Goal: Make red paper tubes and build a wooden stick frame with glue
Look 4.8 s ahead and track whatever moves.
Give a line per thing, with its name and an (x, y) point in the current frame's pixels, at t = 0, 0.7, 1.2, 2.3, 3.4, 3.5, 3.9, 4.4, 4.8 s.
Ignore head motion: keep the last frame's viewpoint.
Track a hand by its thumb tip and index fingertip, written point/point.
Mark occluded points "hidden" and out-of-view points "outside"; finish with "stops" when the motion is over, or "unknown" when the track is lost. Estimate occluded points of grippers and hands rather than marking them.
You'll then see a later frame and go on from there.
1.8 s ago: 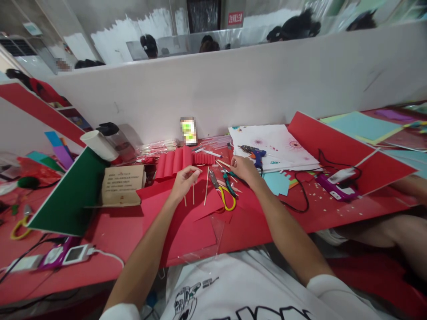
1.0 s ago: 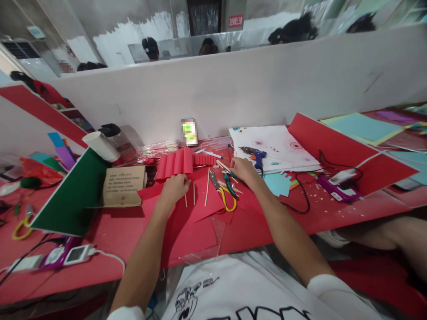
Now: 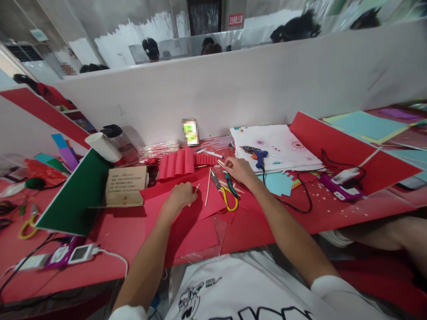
bunch of short wooden sticks: (197, 189) (205, 179) (207, 179) stops
left hand: (194, 193)/(191, 197) (207, 180)/(204, 183) (211, 179)/(204, 179) (212, 181)/(203, 179) (212, 194)/(209, 163) (212, 195)/(209, 162) (212, 197)/(209, 162) stops
right hand: (224, 168)/(225, 168) (207, 175)/(206, 173) (206, 175)/(206, 174) (204, 176)/(207, 174) (208, 172)/(210, 170) stops

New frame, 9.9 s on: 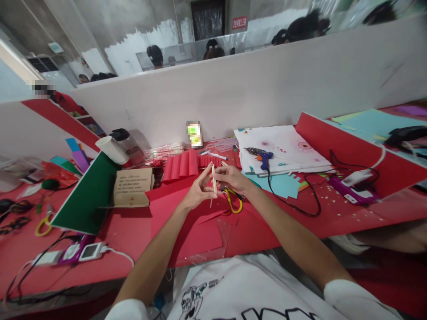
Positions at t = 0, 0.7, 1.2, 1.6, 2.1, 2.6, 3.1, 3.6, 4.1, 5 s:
blue hot glue gun: (262, 155) (262, 155) (262, 155) (264, 153) (264, 145) (243, 144) (236, 158) stops
bunch of short wooden sticks: (214, 180) (213, 178) (202, 175) (202, 174) (203, 174) (203, 174) (204, 175) stops
left hand: (219, 199)/(210, 162) (217, 196)/(207, 161) (205, 195)/(197, 157) (205, 194)/(197, 157) (205, 194)/(199, 159) (207, 192)/(199, 159) (207, 193)/(200, 160) (210, 194)/(202, 160) stops
right hand: (212, 177)/(211, 177) (214, 171)/(212, 175) (263, 150)/(264, 153) (259, 158)/(267, 164) (263, 151)/(266, 157) (238, 157)/(240, 160) (229, 165)/(232, 170) stops

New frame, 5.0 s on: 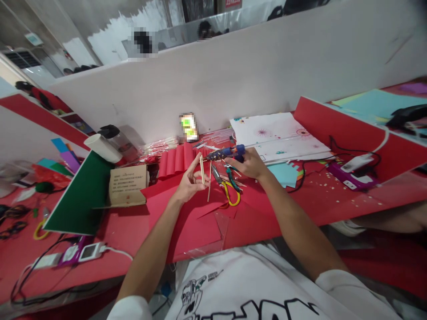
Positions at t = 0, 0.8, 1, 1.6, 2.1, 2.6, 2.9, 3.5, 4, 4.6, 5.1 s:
blue hot glue gun: (229, 154) (228, 157) (227, 157) (227, 158) (227, 158) (226, 162) (227, 161) (238, 136) (226, 148) (233, 143) (225, 145)
right hand: (224, 160)/(228, 162) (224, 163)/(229, 164) (224, 163)/(231, 163) (225, 165)/(231, 164) (224, 165)/(230, 165) (224, 169)/(231, 169) (224, 168)/(231, 168) (222, 152)/(229, 153) (209, 163)/(216, 163) (217, 155)/(222, 156) (211, 165)/(218, 164)

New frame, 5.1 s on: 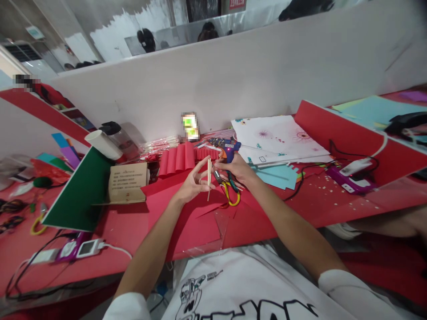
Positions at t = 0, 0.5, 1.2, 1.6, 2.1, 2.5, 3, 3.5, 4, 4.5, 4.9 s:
blue hot glue gun: (227, 145) (228, 145) (250, 133) (237, 157) (230, 164) (228, 166) (228, 165) (228, 165) (229, 157) (231, 154) (232, 153)
bunch of short wooden sticks: (209, 172) (206, 169) (203, 169) (200, 167) (202, 168) stops
left hand: (210, 190)/(207, 156) (208, 187)/(205, 155) (205, 187)/(201, 153) (203, 185)/(198, 152) (204, 186)/(200, 152) stops
right hand: (212, 165)/(219, 163) (214, 158)/(219, 158) (243, 140)/(240, 146) (236, 164)/(236, 166) (227, 172)/(230, 173) (227, 174)/(229, 174) (226, 172)/(230, 173) (226, 171)/(231, 172) (225, 163)/(231, 166) (226, 159)/(233, 164) (228, 157)/(232, 163)

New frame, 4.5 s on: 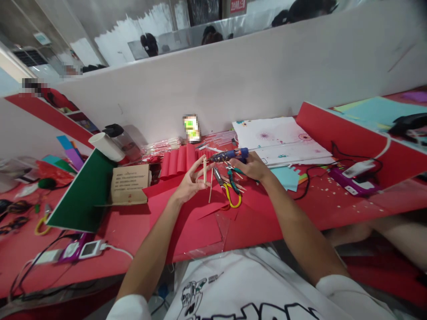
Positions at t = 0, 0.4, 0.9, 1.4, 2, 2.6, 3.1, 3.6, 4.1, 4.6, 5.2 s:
blue hot glue gun: (232, 156) (233, 155) (240, 147) (251, 137) (255, 147) stops
bunch of short wooden sticks: (205, 171) (205, 171) (203, 169) (202, 169) (205, 170) (211, 179) (211, 180) (211, 179) (211, 179) (213, 159) (209, 159)
left hand: (207, 188)/(204, 156) (207, 188)/(204, 155) (206, 186)/(203, 155) (206, 185)/(201, 154) (207, 188)/(203, 154) (209, 198)/(213, 162) (208, 199)/(214, 163) (208, 199)/(214, 164) (207, 196)/(213, 164) (203, 171)/(203, 162) (199, 166)/(198, 161)
right hand: (228, 161)/(234, 165) (230, 159)/(234, 165) (236, 153)/(240, 160) (247, 149)/(251, 148) (255, 153)/(262, 146) (216, 164)/(218, 161) (215, 167)/(216, 165) (215, 167)/(215, 166) (216, 167)/(215, 165) (225, 153)/(224, 151) (222, 155)/(221, 155)

